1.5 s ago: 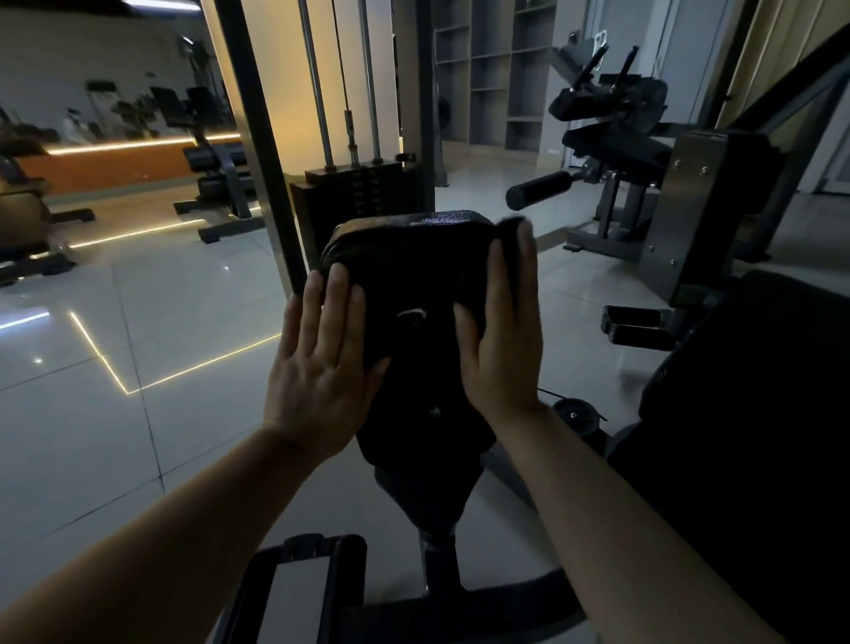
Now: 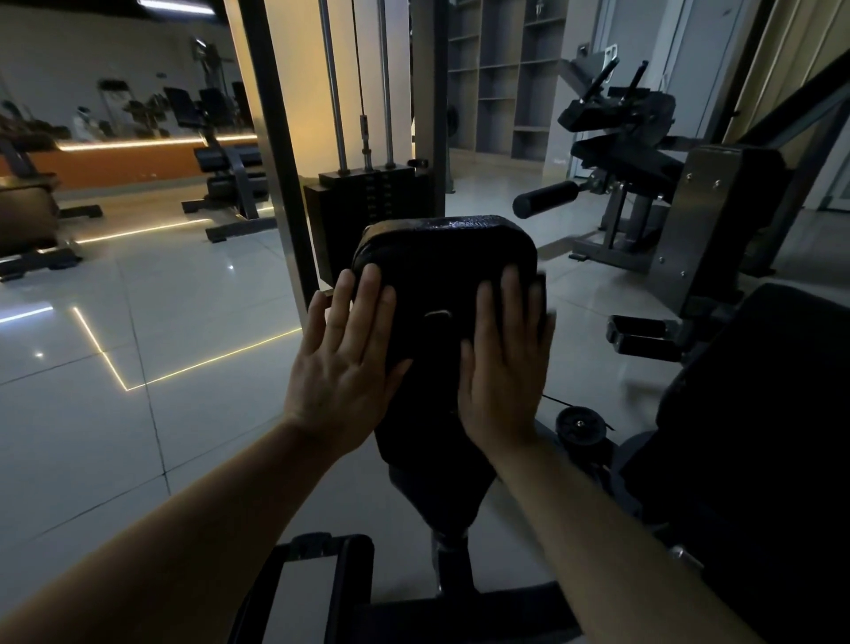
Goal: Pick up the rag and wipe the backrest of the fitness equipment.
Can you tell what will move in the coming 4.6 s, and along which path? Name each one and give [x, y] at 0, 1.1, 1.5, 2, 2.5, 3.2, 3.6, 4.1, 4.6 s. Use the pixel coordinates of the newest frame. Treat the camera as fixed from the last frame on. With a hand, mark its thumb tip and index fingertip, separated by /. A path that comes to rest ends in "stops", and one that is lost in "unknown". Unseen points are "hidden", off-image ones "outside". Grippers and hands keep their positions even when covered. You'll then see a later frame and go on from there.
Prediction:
black rag: [511, 308] [467, 246] [476, 394] [460, 319] [405, 313] [365, 260] [361, 335] [397, 390] [351, 281]
left hand: [408, 351]/[387, 281] [389, 347]/[380, 284] [390, 345]/[380, 285] [439, 386]/[437, 314] [461, 368]/[417, 300] [441, 324]/[384, 262] [440, 377]/[385, 326] [453, 430]/[428, 383] [454, 316]/[381, 255]
right hand: [466, 329]/[485, 272] [428, 284]/[445, 219] [437, 423]/[433, 383] [434, 349]/[457, 277] [476, 289]/[512, 222] [475, 284]/[505, 225] stops

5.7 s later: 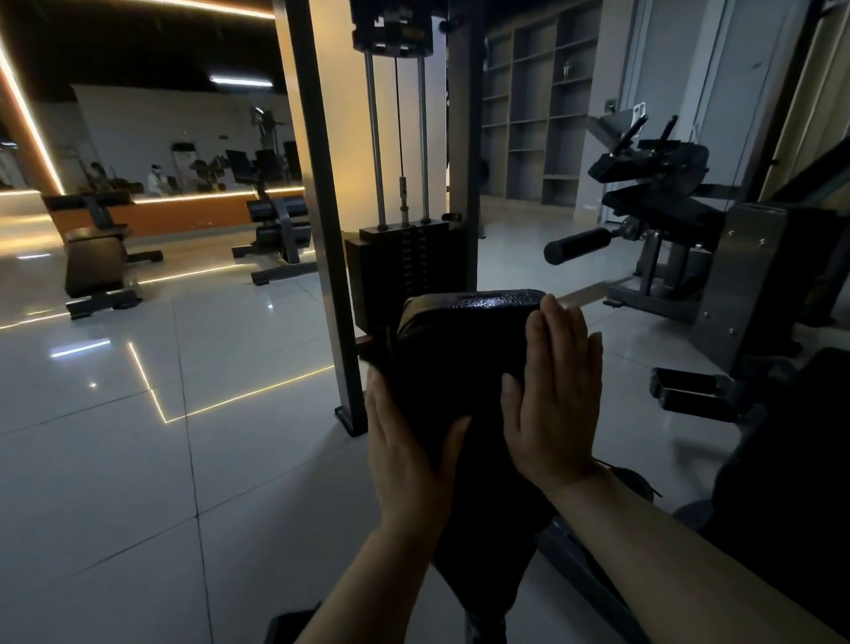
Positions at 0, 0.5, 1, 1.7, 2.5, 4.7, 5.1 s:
black rag: [400, 378] [421, 310] [447, 308] [408, 386] [417, 469] hidden hidden
left hand: [470, 411]/[387, 355] [468, 344]/[440, 281] [477, 325]/[444, 281] [454, 401]/[389, 356] [443, 465]/[387, 434] unknown

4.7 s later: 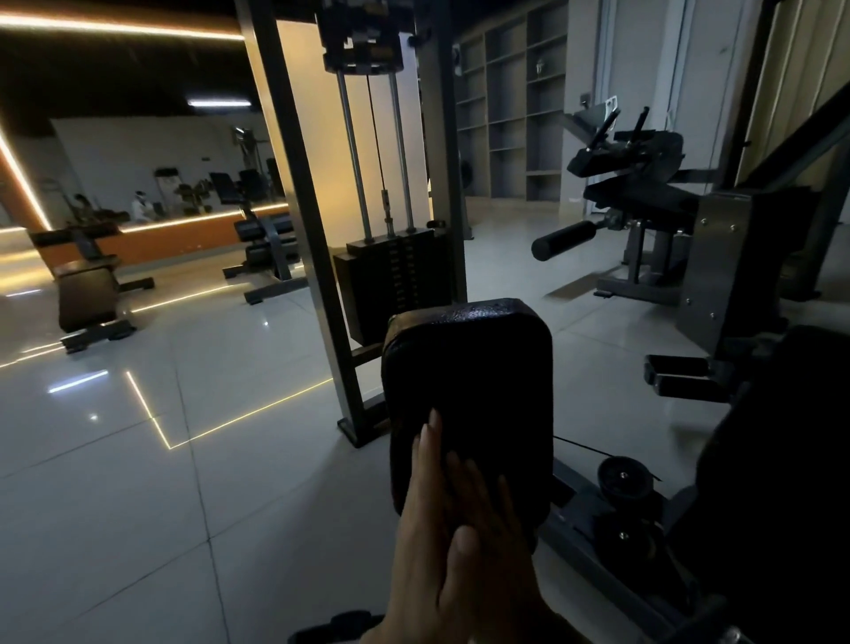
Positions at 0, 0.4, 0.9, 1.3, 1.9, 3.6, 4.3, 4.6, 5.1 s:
black rag: hidden hidden hidden [545, 355] [552, 468] [541, 391] [502, 292] [530, 163] hidden

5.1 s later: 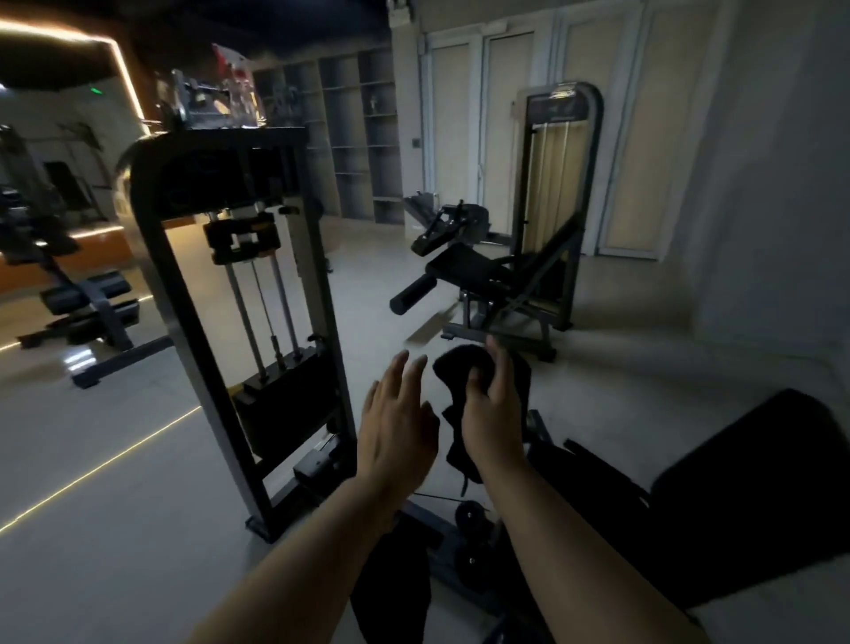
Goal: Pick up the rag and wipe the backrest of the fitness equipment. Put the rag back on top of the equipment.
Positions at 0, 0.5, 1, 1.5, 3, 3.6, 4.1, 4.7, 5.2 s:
black rag: [471, 392] [845, 416] outside outside [697, 172] [578, 161] [503, 168] [411, 167] [354, 151]
left hand: [426, 402]/[417, 349] [748, 424]/[748, 343] outside outside [677, 173]/[678, 162] [571, 162]/[569, 154] [490, 169]/[488, 162] [412, 163]/[397, 162] [351, 146]/[349, 147]
right hand: [478, 365]/[488, 332] outside outside outside [709, 159]/[705, 153] [585, 152]/[580, 148] [503, 160]/[502, 152] [409, 159]/[406, 151] [356, 140]/[345, 133]

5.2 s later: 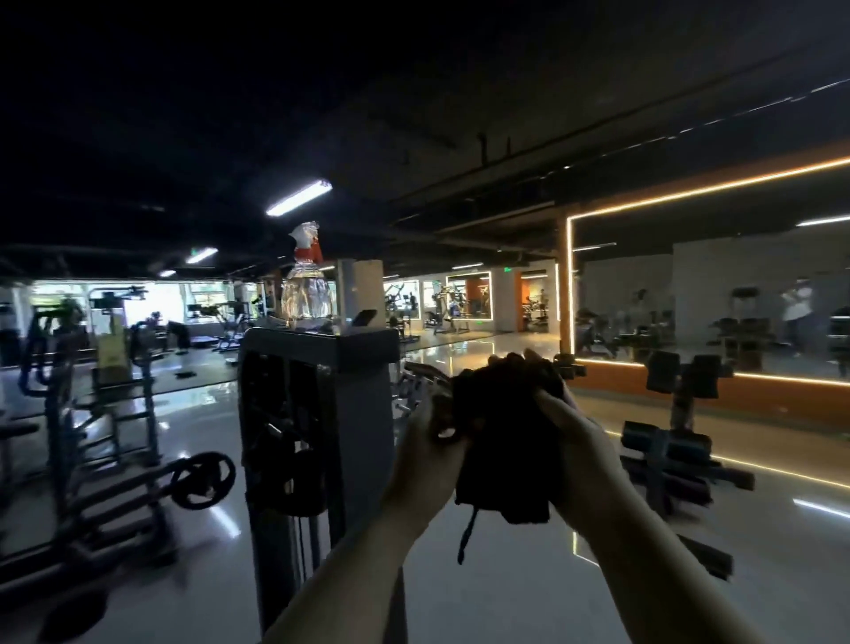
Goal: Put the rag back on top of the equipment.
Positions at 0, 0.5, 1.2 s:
black rag: [507, 436] [386, 332] [361, 337]
left hand: [485, 413]/[489, 413] [352, 321]/[364, 298] [341, 303]/[349, 320]
right hand: [524, 397]/[509, 362] [413, 326]/[397, 295] [356, 306]/[346, 313]

